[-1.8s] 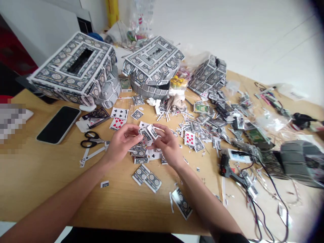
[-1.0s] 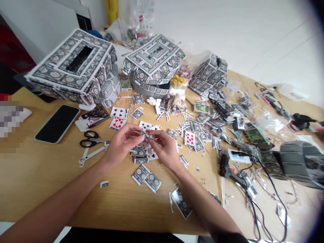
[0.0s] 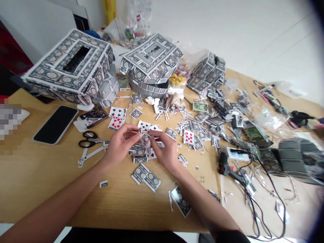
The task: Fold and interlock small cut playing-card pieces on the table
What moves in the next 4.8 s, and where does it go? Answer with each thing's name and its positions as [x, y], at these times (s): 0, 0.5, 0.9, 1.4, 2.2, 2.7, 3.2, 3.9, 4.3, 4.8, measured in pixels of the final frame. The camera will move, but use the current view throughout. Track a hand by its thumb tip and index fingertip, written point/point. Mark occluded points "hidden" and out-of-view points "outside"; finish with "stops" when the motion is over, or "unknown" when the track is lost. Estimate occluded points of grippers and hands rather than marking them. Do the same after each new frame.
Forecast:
left hand: [143, 135]/[139, 131] [142, 133]/[139, 130] [142, 132]/[139, 130] [143, 133]/[139, 131] [142, 133]/[142, 135] [149, 145]/[151, 142] [146, 139]/[146, 137] [148, 146]/[146, 134] [147, 145]/[146, 133] [146, 141]/[145, 141]
right hand: [151, 138]/[148, 135] [151, 137]/[149, 134] [151, 137]/[149, 133] [152, 137]/[149, 133] [151, 140]/[145, 135] [151, 142]/[145, 136] [150, 146]/[140, 132] [149, 143]/[145, 131] [150, 143]/[146, 133] [147, 145]/[142, 135]

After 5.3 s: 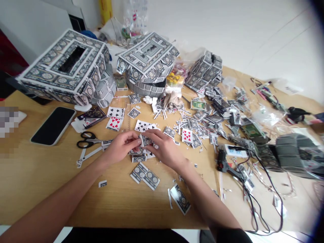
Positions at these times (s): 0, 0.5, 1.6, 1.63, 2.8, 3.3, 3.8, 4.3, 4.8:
folded grey patterned card piece: [145, 141] [144, 141] [144, 138] [144, 138] [135, 139] [135, 137] hidden hidden hidden
white card strip with two clubs: [151, 153] [151, 153] [151, 153] [151, 153] [153, 151] [161, 143] [153, 139] [145, 137] [147, 138]
left hand: [144, 141]/[139, 144] [143, 140]/[135, 148] [137, 152]/[142, 151] [137, 152]/[142, 152] [137, 141]/[139, 135] [136, 138]/[139, 133] [147, 154]/[149, 135] [141, 140]/[140, 136] [144, 143]/[143, 135]
right hand: [144, 145]/[140, 134] [143, 146]/[140, 135] [167, 135]/[165, 129] [168, 135]/[165, 129] [151, 154]/[146, 137] [160, 147]/[157, 139] [147, 142]/[150, 130] [153, 138]/[155, 140] [155, 134]/[155, 130]

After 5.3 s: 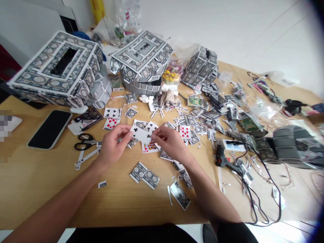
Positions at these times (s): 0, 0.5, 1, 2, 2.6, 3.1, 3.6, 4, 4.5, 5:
white card strip with two clubs: [141, 134] [133, 142] [132, 143] [134, 147] [135, 151] [136, 154] stops
small cut card piece with black pip: hidden hidden hidden hidden hidden hidden [180, 161] [180, 160] [173, 142] [150, 136]
left hand: [133, 133]/[132, 129] [130, 133]/[134, 132] [131, 133]/[135, 132] [136, 137]/[137, 135] [138, 141]/[139, 139] [140, 142]/[141, 142] [141, 147]/[142, 143] [140, 150]/[140, 142] [142, 144]/[142, 141] [131, 136]/[137, 135]
right hand: [153, 136]/[153, 137] [160, 143]/[158, 139] [161, 140]/[158, 133] [182, 136]/[181, 128] [193, 148]/[195, 136] [189, 147]/[194, 136] [179, 164]/[179, 158] [184, 156]/[181, 157] [177, 141]/[177, 137] [149, 140]/[149, 137]

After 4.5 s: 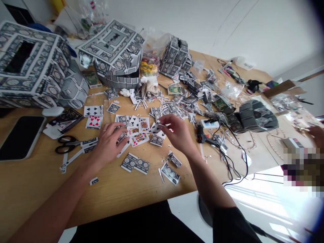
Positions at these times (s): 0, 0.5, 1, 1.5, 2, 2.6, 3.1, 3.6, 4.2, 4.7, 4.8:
small cut card piece with black pip: [156, 128] [134, 126] [138, 120] [141, 118] [140, 119] [140, 119] [135, 119] [135, 115] [134, 117] stops
left hand: [128, 136]/[128, 133] [116, 130]/[122, 128] [89, 121]/[94, 117] [90, 127]/[95, 125] [103, 130]/[90, 131] [133, 121]/[130, 118] [133, 118]/[127, 114] [133, 118]/[127, 118] [133, 122]/[130, 116] stops
right hand: [159, 126]/[159, 123] [134, 130]/[133, 127] [136, 117]/[137, 115] [138, 117]/[138, 114] [139, 115]/[141, 114] [144, 112]/[135, 110] [139, 113]/[133, 113] [138, 117]/[134, 112] [137, 118]/[136, 111] stops

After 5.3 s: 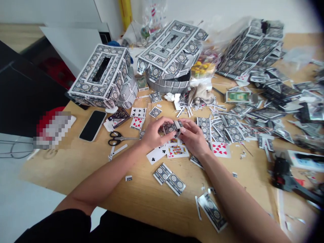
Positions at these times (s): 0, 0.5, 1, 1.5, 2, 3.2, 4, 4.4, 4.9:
left hand: [174, 133]/[173, 125] [173, 133]/[171, 128] [172, 133]/[170, 129] [173, 131]/[172, 129] [168, 129]/[169, 120] [172, 127]/[173, 121] [172, 127]/[170, 129] stops
right hand: [179, 129]/[180, 122] [178, 131]/[180, 122] [175, 134]/[178, 124] [174, 134]/[177, 121] [179, 126]/[180, 119] [172, 131]/[177, 119] [175, 128]/[176, 117] [175, 129]/[175, 121] [177, 127]/[178, 123]

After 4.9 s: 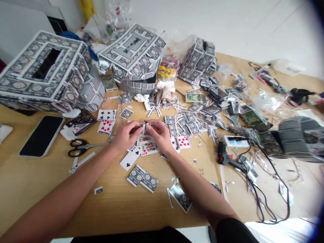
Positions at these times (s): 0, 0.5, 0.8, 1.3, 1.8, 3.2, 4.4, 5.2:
playing card with many black pips: hidden hidden hidden hidden [149, 129] hidden [156, 127] hidden
left hand: [142, 128]/[141, 130] [141, 128]/[140, 130] [140, 127]/[140, 130] [141, 127]/[140, 129] [133, 121]/[129, 129] [135, 130]/[141, 124] [137, 124]/[141, 120] [138, 125]/[140, 121]
right hand: [146, 127]/[147, 123] [144, 129]/[147, 124] [145, 128]/[148, 123] [146, 127]/[148, 128] [155, 121]/[154, 117] [144, 137]/[138, 130] [164, 118]/[161, 117] [145, 149]/[140, 138]

